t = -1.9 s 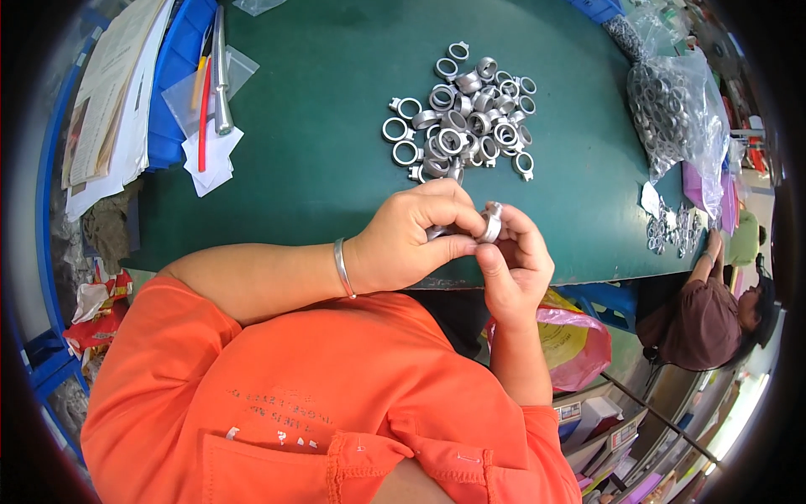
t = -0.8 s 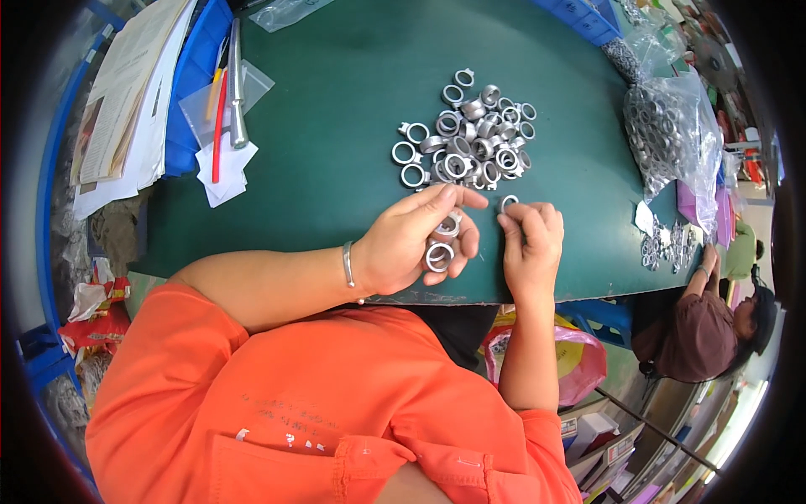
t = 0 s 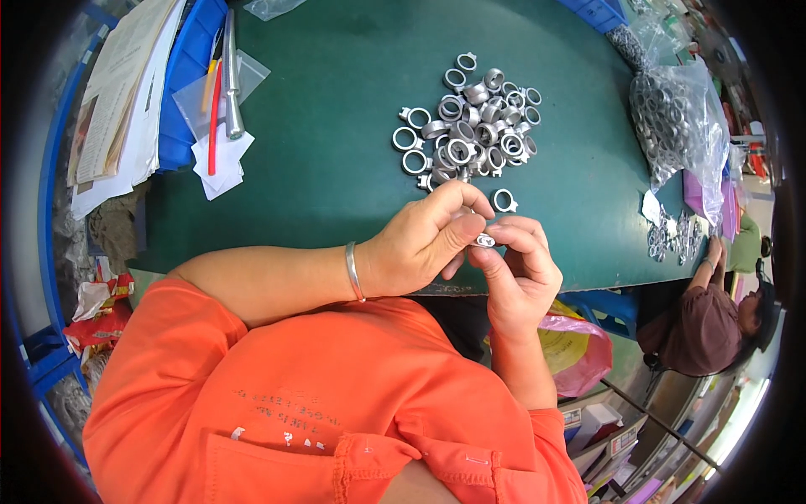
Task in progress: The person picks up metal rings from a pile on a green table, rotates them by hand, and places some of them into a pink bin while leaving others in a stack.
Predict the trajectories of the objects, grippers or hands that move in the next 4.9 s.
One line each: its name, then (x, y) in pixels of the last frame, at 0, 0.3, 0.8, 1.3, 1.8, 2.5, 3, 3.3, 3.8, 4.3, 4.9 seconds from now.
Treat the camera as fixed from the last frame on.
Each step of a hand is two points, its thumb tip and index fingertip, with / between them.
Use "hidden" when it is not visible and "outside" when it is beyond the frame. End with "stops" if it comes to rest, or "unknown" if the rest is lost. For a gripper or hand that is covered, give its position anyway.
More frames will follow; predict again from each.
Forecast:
silver metal ring: (484, 239) (481, 240) (717, 150) hidden hidden hidden hidden hidden hidden hidden hidden
silver metal ring: hidden hidden (474, 226) (471, 212) (515, 241) (495, 248) (468, 280) hidden hidden hidden hidden
silver metal ring: (504, 200) (504, 200) (504, 200) (504, 200) (504, 200) (504, 200) (504, 200) (505, 195) (498, 226) (501, 232) hidden
handful of silver metal rings: hidden hidden (458, 225) (453, 222) (464, 215) (454, 239) (446, 256) (446, 248) (440, 225) (440, 226) (424, 171)
left hand: (477, 219)/(487, 216) (477, 222)/(473, 229) (470, 245)/(494, 215) (458, 234)/(497, 180) (458, 236)/(495, 174) (446, 236)/(491, 198) (481, 219)/(483, 261) (483, 236)/(479, 244) (480, 243)/(487, 235) (480, 239)/(488, 229) (450, 157)/(470, 148)
right hand: (474, 252)/(488, 231) (471, 254)/(486, 233) (717, 155)/(720, 150) (468, 234)/(481, 215) (509, 258)/(520, 245) (489, 246)/(497, 231) (477, 268)/(479, 258) (503, 207)/(511, 203) (497, 237)/(505, 229) (481, 248)/(508, 220) (470, 231)/(482, 218)

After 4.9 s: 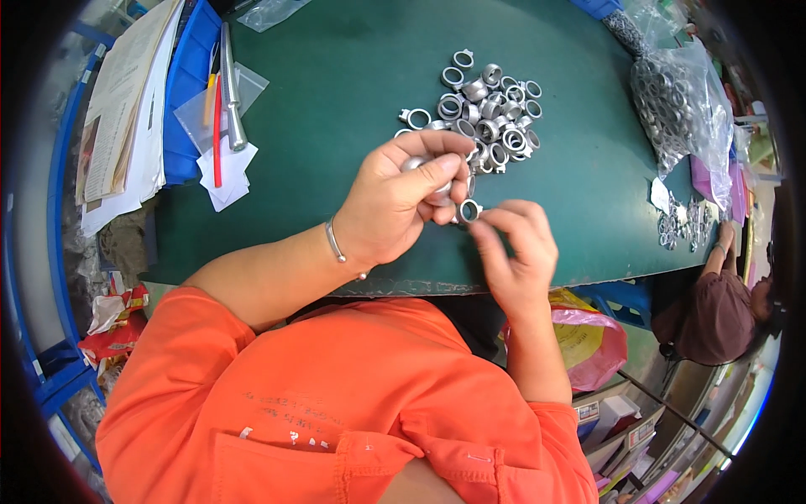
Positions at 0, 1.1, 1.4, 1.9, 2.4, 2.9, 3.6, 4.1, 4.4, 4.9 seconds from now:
silver metal ring: (469, 210) (503, 231) (504, 233) (502, 225) (502, 227) (739, 133) hidden hidden hidden hidden
handful of silver metal rings: (426, 173) (451, 243) (452, 255) (446, 220) (445, 220) (440, 213) (400, 174) (451, 227) (435, 180) (454, 223)
left hand: (450, 156)/(470, 146) (483, 215)/(486, 237) (488, 224)/(487, 249) (486, 226)/(489, 227) (480, 228)/(485, 233) (472, 221)/(479, 223) (432, 156)/(434, 151) (476, 243)/(478, 236) (468, 184)/(470, 180) (478, 197)/(484, 197)
right hand: (476, 229)/(487, 216) (496, 247)/(527, 222) (498, 242)/(515, 226) (498, 246)/(543, 206) (499, 237)/(523, 215) (734, 140)/(740, 133) (474, 194)/(468, 153) (507, 222)/(517, 193) (498, 207)/(504, 187) (500, 224)/(501, 202)

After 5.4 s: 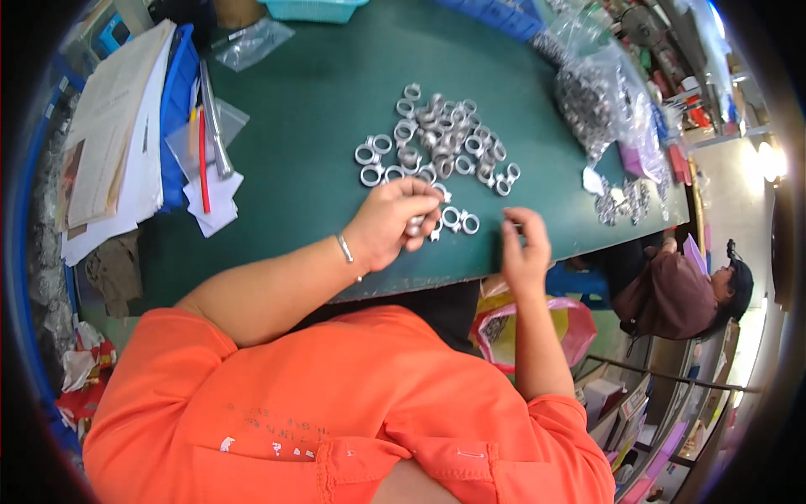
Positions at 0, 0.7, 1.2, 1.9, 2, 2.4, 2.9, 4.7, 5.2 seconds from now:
silver metal ring: (470, 223) (471, 199) (465, 213) (467, 223) (472, 221) (446, 226) hidden hidden hidden
silver metal ring: hidden (436, 191) (436, 191) (436, 191) (436, 191) (436, 191) (436, 191) (456, 204) (461, 219)
handful of silver metal rings: (414, 224) (414, 223) (416, 225) (420, 231) (417, 229) (419, 240) (408, 214) (408, 207) (420, 229)
left hand: (435, 199)/(437, 200) (443, 229)/(448, 228) (445, 229)/(449, 230) (449, 235)/(450, 225) (451, 235)/(451, 229) (435, 199)/(451, 223) (446, 213)/(444, 217) (437, 203)/(439, 204) (445, 235)/(450, 230)
right hand: (509, 226)/(508, 215) (465, 227)/(475, 208) (467, 230)/(471, 225) (463, 244)/(476, 214) (467, 241)/(483, 212) (473, 238)/(469, 227) (460, 236)/(468, 228) (459, 221)/(465, 214) (461, 238)/(475, 208)

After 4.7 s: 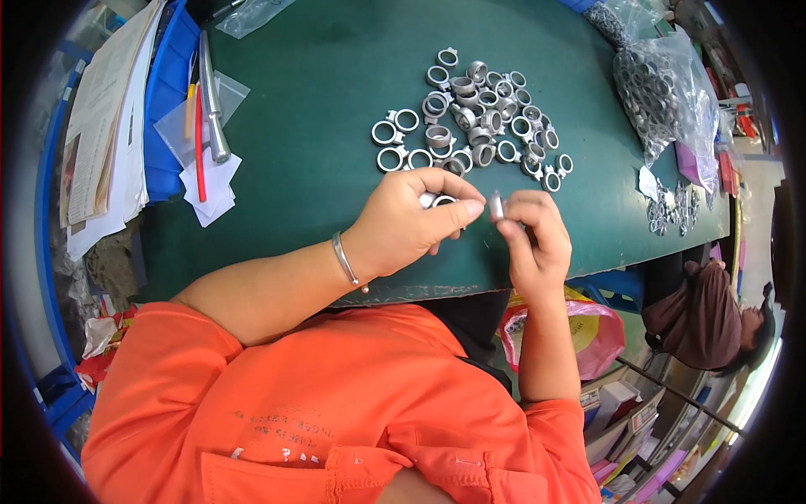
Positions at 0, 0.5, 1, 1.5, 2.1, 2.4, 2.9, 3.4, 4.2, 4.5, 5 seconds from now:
silver metal ring: (496, 205) (500, 229) (496, 231) (529, 230) hidden hidden hidden hidden hidden hidden hidden
silver metal ring: (552, 181) (552, 181) (552, 181) (552, 181) (527, 202) (498, 231) (502, 227) (466, 236) hidden hidden hidden
silver metal ring: hidden hidden hidden hidden hidden hidden hidden (534, 159) (503, 226) (491, 235) (488, 240)
handful of silver metal rings: (437, 202) (449, 231) (448, 225) (451, 249) (444, 235) (447, 227) (449, 221) (443, 241) (454, 238) (451, 238) (447, 233)
left hand: (473, 202)/(476, 201) (479, 241)/(486, 236) (483, 238)/(485, 232) (474, 216)/(480, 227) (476, 218)/(473, 225) (487, 240)/(487, 238) (473, 238)/(481, 210) (471, 212)/(473, 212) (491, 245)/(492, 239) (485, 235)/(490, 237) (472, 232)/(479, 220)
right hand: (498, 222)/(506, 215) (498, 247)/(519, 213) (489, 249)/(525, 223) (535, 225)/(527, 193) (530, 217)/(532, 214) (496, 245)/(505, 236) (510, 236)/(521, 214) (533, 172)/(543, 161) (492, 248)/(520, 225) (489, 252)/(541, 217) (469, 260)/(498, 229)

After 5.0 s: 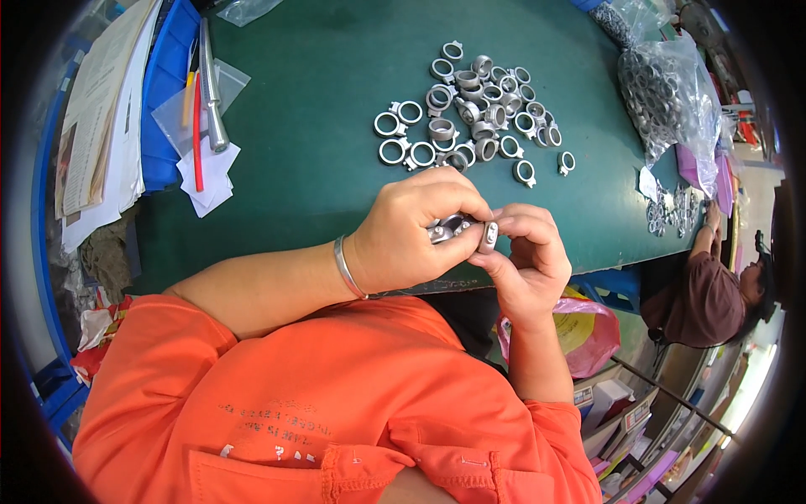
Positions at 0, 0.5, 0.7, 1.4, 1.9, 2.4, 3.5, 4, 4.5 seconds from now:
handful of silver metal rings: (448, 228) (469, 200) (459, 238) hidden hidden hidden hidden hidden hidden
silver metal ring: hidden hidden hidden (473, 210) (516, 193) (485, 212) hidden hidden hidden
silver metal ring: hidden hidden hidden hidden hidden hidden (457, 206) (491, 212) (493, 227)
pile of silver metal rings: (472, 111) (472, 111) (472, 111) (472, 111) (472, 111) (472, 111) (462, 109) (451, 127) (448, 117)
left hand: (474, 228)/(482, 215) (475, 253)/(493, 247) (476, 256)/(495, 232) (431, 165)/(451, 165) (467, 210)/(475, 185) (465, 194)/(477, 196) (454, 235)/(443, 111) (453, 211)/(453, 126) (476, 233)/(474, 227)
right hand: (470, 256)/(500, 225) (493, 193)/(460, 184) (500, 177)/(463, 159) (609, 295)/(614, 288) (509, 207)/(514, 198) (486, 236)/(515, 208) (480, 148)/(501, 104) (496, 233)/(500, 214) (490, 244)/(515, 241)

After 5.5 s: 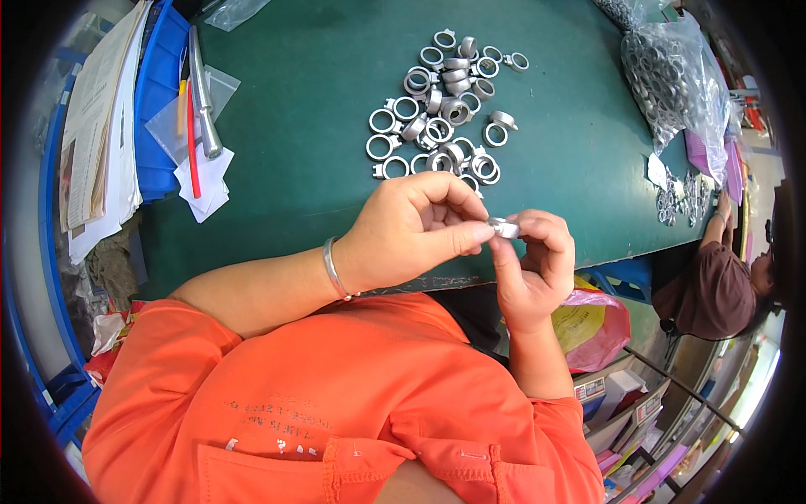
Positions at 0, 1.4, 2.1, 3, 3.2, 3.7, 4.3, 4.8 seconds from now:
silver metal ring: (504, 228) (438, 201) (446, 227) (436, 204) (437, 209) (438, 201) (428, 191) (432, 201)
silver metal ring: hidden (485, 198) (510, 203) hidden hidden hidden hidden hidden
silver metal ring: hidden hidden hidden (491, 201) (492, 209) (506, 211) hidden hidden
silver metal ring: (496, 134) (496, 134) (496, 134) (496, 134) (496, 134) (496, 134) (496, 162) (487, 197)
left hand: (478, 229)/(486, 213) (474, 204)/(477, 206) (474, 200)/(482, 206) (479, 214)/(482, 210) (478, 224)/(483, 215) (476, 200)/(483, 206) (469, 188)/(470, 191) (477, 204)/(479, 203)
right hand: (492, 235)/(521, 218) (481, 215)/(493, 207) (504, 225)/(530, 199) (498, 219)/(504, 211) (526, 197)/(511, 181) (500, 232)/(525, 204) (493, 181)/(498, 172) (483, 215)/(496, 206)

